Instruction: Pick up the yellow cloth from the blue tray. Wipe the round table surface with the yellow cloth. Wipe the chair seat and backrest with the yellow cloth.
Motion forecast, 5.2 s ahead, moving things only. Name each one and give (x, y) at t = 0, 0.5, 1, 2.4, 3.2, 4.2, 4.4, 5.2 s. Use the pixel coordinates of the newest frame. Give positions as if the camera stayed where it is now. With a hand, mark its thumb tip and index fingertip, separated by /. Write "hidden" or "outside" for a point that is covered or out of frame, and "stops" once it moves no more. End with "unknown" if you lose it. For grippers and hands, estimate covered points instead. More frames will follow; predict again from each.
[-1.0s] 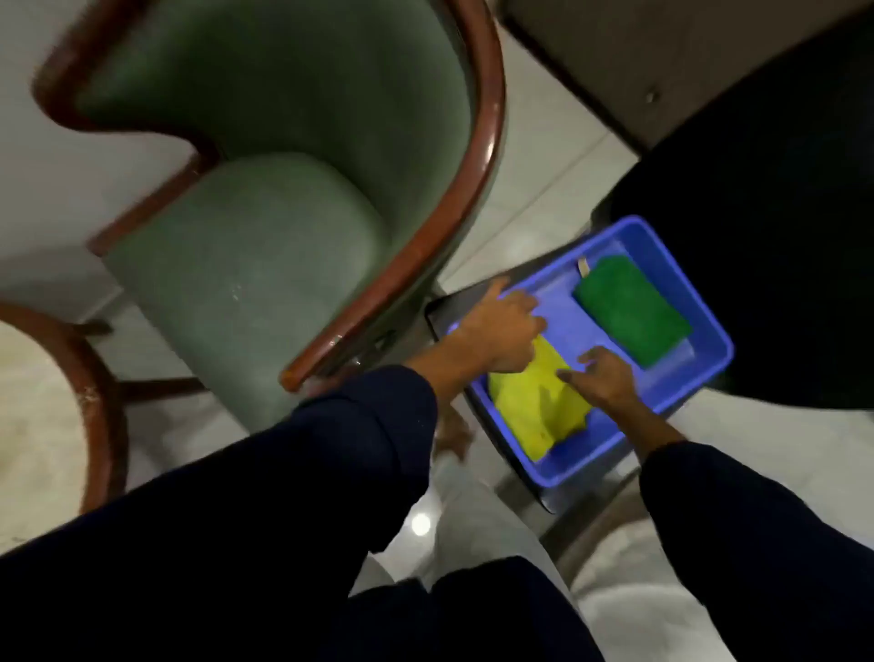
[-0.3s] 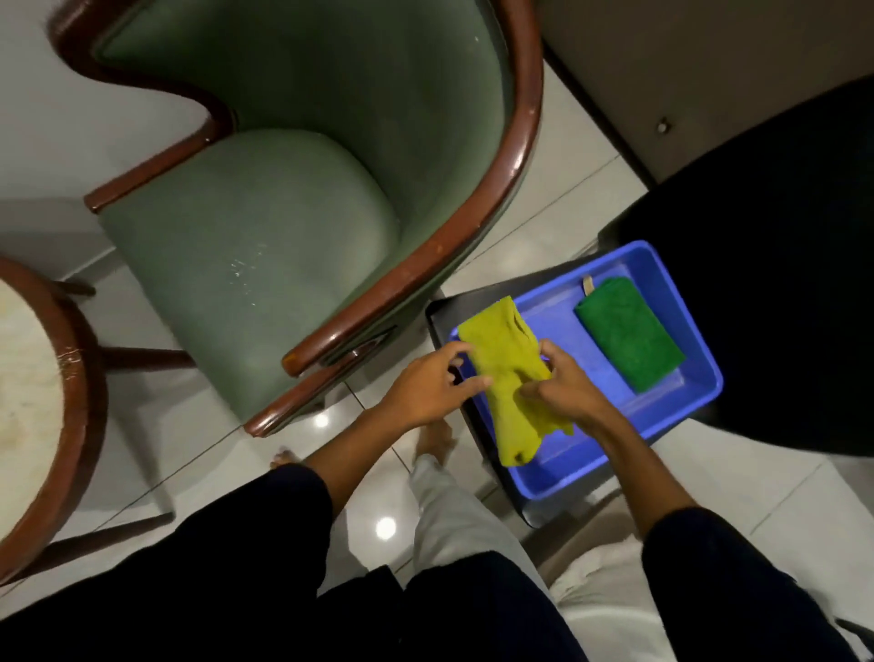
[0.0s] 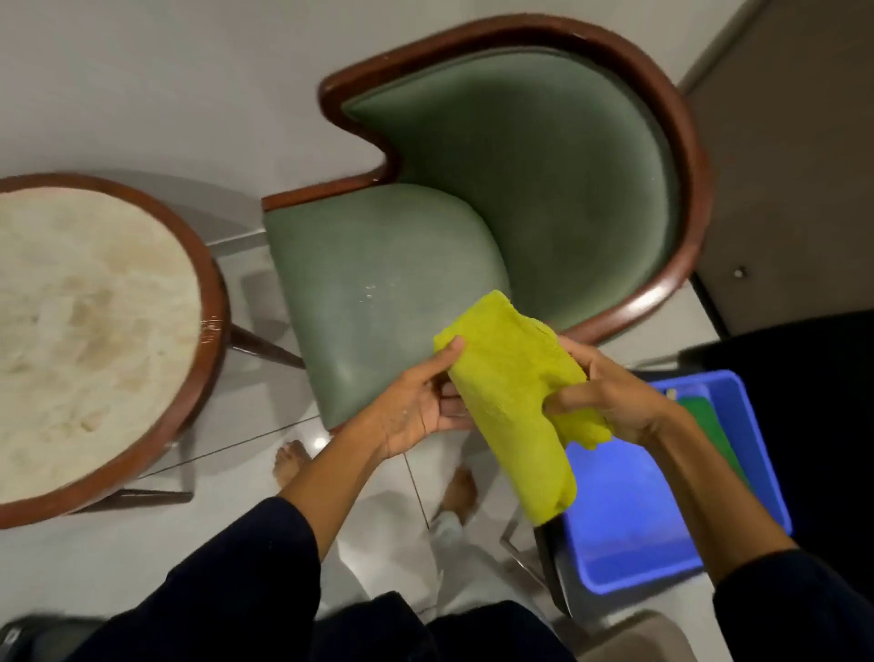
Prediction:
yellow cloth: (519, 400) (196, 343) (180, 336) (198, 350) (362, 282) (388, 320) (350, 321) (476, 260)
left hand: (471, 347)/(490, 371) (145, 339)/(156, 318) (87, 336)/(75, 321) (192, 349)/(211, 323) (241, 281)/(220, 255) (231, 272)/(221, 255) (230, 265)/(218, 253) (449, 279)/(456, 267)
right hand: (546, 411)/(514, 352) (215, 368)/(217, 354) (166, 330)/(221, 310) (212, 359)/(223, 353) (340, 273)/(372, 258) (363, 330)/(376, 301) (334, 340)/(332, 306) (503, 243)/(519, 205)

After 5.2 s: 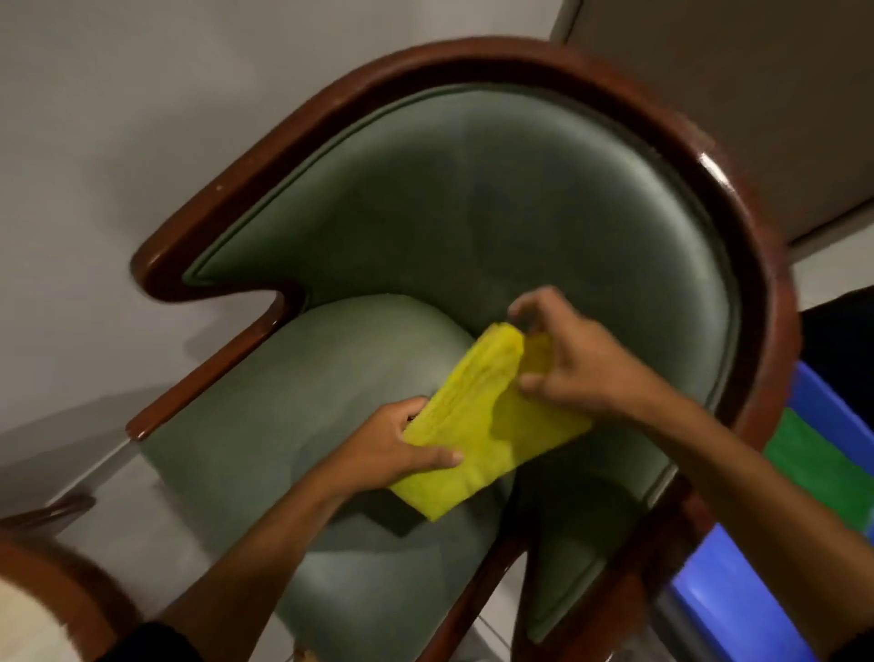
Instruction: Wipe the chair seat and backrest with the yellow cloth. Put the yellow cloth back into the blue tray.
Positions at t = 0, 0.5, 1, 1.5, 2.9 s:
yellow cloth: (485, 420) (709, 252) (586, 112) (509, 156) outside
left hand: (456, 460)/(454, 431) (553, 194)/(535, 130) (400, 146)/(341, 63) (398, 167)/(343, 76) outside
right hand: (516, 386)/(508, 319) (707, 220)/(813, 167) (539, 107)/(590, 45) (524, 208)/(504, 150) outside/(865, 626)

